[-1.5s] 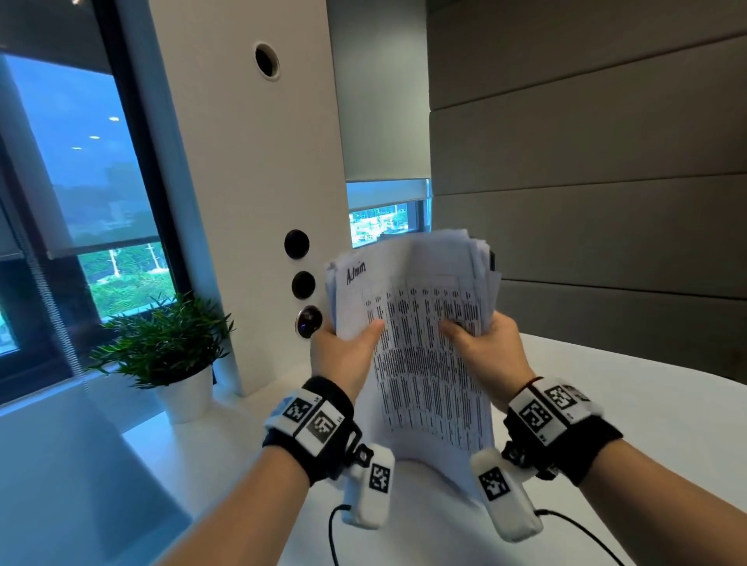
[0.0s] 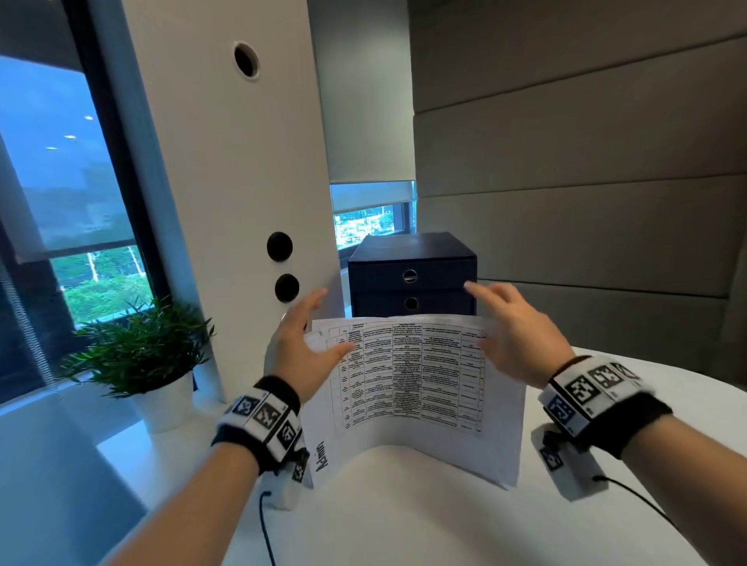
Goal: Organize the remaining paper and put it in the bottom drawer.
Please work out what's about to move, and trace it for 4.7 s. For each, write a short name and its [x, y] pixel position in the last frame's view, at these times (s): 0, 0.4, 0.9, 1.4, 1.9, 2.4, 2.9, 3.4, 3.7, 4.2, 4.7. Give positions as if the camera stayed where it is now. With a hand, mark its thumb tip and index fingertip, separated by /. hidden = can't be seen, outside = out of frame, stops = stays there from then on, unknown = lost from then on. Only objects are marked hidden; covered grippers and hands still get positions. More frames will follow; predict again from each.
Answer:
stack of printed paper: [409, 391] [409, 389] [399, 393] [392, 338] [422, 355] [417, 411] [418, 339] [414, 350] [413, 347] [413, 347] hidden
navy blue drawer: hidden hidden hidden hidden hidden [418, 361] [418, 361] [418, 361] [411, 360] [413, 348] [416, 340]
left hand: [352, 345]/[328, 297] [335, 340]/[337, 310] [320, 345]/[306, 330] [328, 324]/[332, 322] [368, 410]/[361, 396] [359, 403]/[349, 421] [349, 346]/[358, 348] [363, 338]/[362, 343] [381, 375]/[357, 336] [392, 362]/[364, 347] [374, 354]/[360, 343]
right hand: [478, 335]/[466, 282] [479, 335]/[456, 302] [421, 346]/[415, 325] [457, 345]/[459, 350] [445, 423]/[447, 395] [474, 424]/[478, 428] [474, 322]/[473, 330] [450, 333]/[460, 342] [458, 372]/[468, 340] [451, 361]/[472, 333] [451, 352]/[471, 335]

